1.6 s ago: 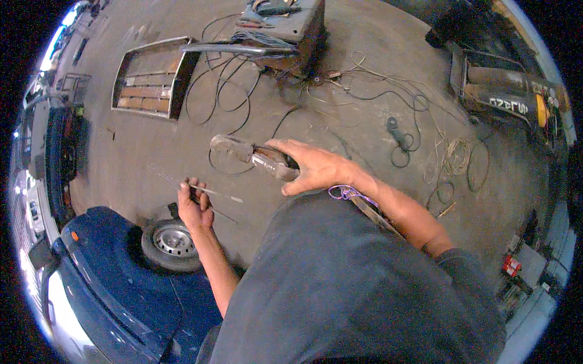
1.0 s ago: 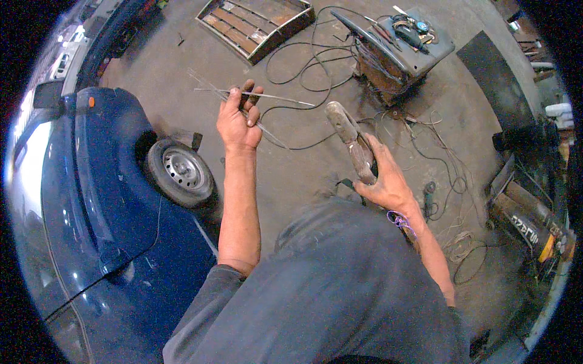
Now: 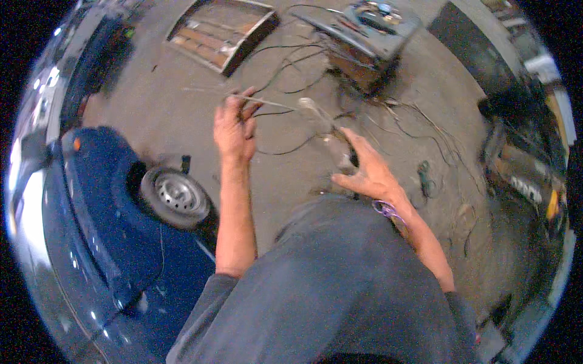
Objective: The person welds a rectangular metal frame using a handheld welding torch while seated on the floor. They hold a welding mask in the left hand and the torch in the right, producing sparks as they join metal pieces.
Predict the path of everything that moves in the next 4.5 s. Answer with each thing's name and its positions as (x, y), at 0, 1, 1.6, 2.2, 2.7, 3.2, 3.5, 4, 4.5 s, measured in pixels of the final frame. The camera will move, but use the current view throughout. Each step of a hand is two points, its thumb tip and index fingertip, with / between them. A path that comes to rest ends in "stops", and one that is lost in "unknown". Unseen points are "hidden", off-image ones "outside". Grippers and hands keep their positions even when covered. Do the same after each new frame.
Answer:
welding electrode holder with black grip: (332, 139) (380, 108) (392, 91) (360, 111) (310, 87) (306, 46) (291, 53) (270, 34) (273, 18)
brown handheld welding mask: (417, 224) (417, 224) (417, 224) (347, 195) (284, 170) (236, 152) (190, 205) (158, 146) (161, 98)
thin welding rod: (248, 98) outside (336, 27) (287, 61) (251, 53) (255, 4) (251, 3) outside outside
spare thin welding rods: (244, 123) hidden hidden (469, 186) (312, 170) (203, 165) (171, 164) (164, 88) (175, 54)
left hand: (229, 100)/(234, 95) (361, 166)/(359, 159) (381, 174)/(384, 159) (437, 214)/(447, 197) (362, 182)/(369, 165) (186, 170)/(186, 165) (173, 186)/(178, 174) (158, 109)/(164, 99) (161, 73)/(171, 66)
right hand: (338, 178)/(346, 128) (383, 153)/(378, 102) (390, 117)/(383, 102) (364, 145)/(361, 117) (311, 101)/(313, 103) (307, 39)/(301, 47) (293, 46)/(287, 55) (284, 23)/(268, 33) (283, 6)/(272, 18)

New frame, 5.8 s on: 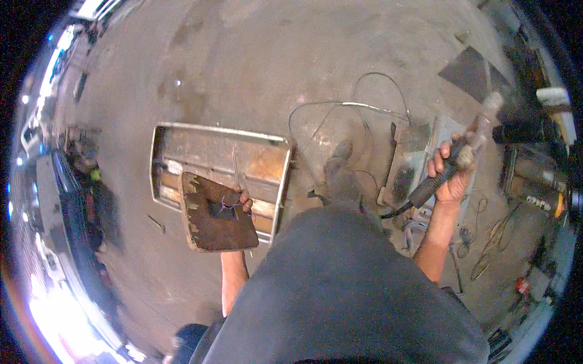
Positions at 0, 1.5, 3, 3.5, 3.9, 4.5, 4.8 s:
welding electrode holder with black grip: (458, 157) (258, 46) (249, 21) (264, 60) (292, 120) (292, 150) (293, 153)
brown handheld welding mask: (219, 213) (405, 6) (382, 53) (361, 117) (338, 194) (342, 193) (349, 186)
thin welding rod: hidden (218, 98) (201, 64) (217, 123) (282, 171) (297, 188) (299, 190)
spare thin welding rods: (237, 171) hidden (426, 81) (387, 123) (356, 153) (355, 161) (357, 158)
left hand: (216, 197)/(237, 187) (413, 12)/(407, 15) (409, 68)/(406, 73) (376, 117)/(372, 123) (342, 178)/(339, 183) (346, 188)/(346, 197) (353, 183)/(357, 193)
right hand: (477, 167)/(453, 134) (253, 50)/(270, 54) (240, 19)/(248, 30) (264, 59)/(264, 64) (296, 118)/(289, 121) (296, 147)/(287, 153) (295, 151)/(287, 159)

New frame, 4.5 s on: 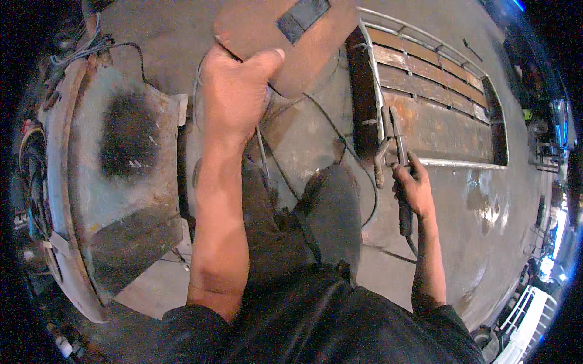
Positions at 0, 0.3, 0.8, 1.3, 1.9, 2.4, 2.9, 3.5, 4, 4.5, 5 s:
welding electrode holder with black grip: (400, 159) (394, 152) (404, 146) (395, 140) (408, 158) (424, 138) (402, 135) (417, 161) (406, 131) (426, 176) (423, 175)
brown handheld welding mask: (290, 36) (275, 47) (349, 82) (294, 74) (373, 98) (353, 88) (292, 76) (379, 98) (292, 80) (378, 106) (385, 103)
thin welding rod: (373, 80) (369, 76) (366, 75) (364, 73) hidden hidden (364, 73) (368, 71) (372, 70) hidden hidden
spare thin welding rods: (262, 153) (258, 164) (266, 161) (275, 158) (274, 164) (274, 170) (272, 146) (272, 143) (272, 139) hidden hidden
left hand: (278, 50)/(272, 33) (258, 54)/(239, 31) (319, 88)/(312, 60) (280, 49)/(264, 23) (366, 94)/(350, 61) (322, 66)/(314, 30) (243, 41)/(239, 16) (352, 88)/(344, 32) (256, 37)/(255, 12) (339, 90)/(337, 54) (341, 96)/(337, 60)
right hand: (397, 166)/(403, 151) (393, 157)/(399, 140) (397, 137)/(401, 124) (394, 145)/(399, 130) (398, 136)/(402, 137) (427, 118)/(415, 117) (400, 142)/(401, 132) (411, 137)/(412, 144) (403, 133)/(408, 119) (415, 143)/(418, 135) (414, 142)/(418, 135)

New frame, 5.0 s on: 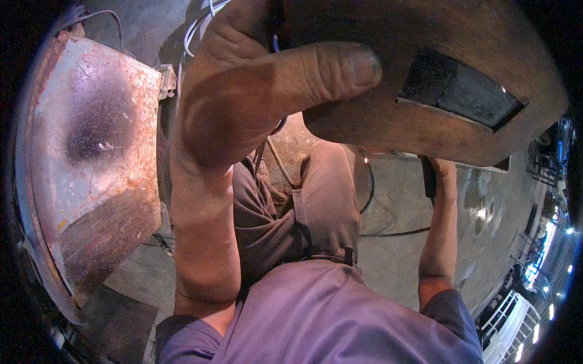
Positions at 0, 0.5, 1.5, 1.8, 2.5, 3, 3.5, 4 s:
welding electrode holder with black grip: (427, 173) (427, 173) (415, 124) (415, 124) (428, 179) (428, 176) (425, 175) (413, 129)
brown handheld welding mask: (437, 84) (441, 85) (354, 21) (329, 21) (439, 94) (438, 89) (436, 84) (409, 42)
spare thin welding rods: hidden hidden (265, 123) (261, 120) hidden hidden hidden (266, 140)
left hand: (369, 59)/(364, 7) (458, 46)/outside outside outside outside outside outside outside
right hand: (422, 136)/(426, 129) (420, 137)/(423, 130) (414, 129)/(417, 115) (413, 127)/(416, 116) (418, 130)/(423, 122) (419, 129)/(422, 123) (417, 130)/(420, 125) (411, 129)/(412, 117)

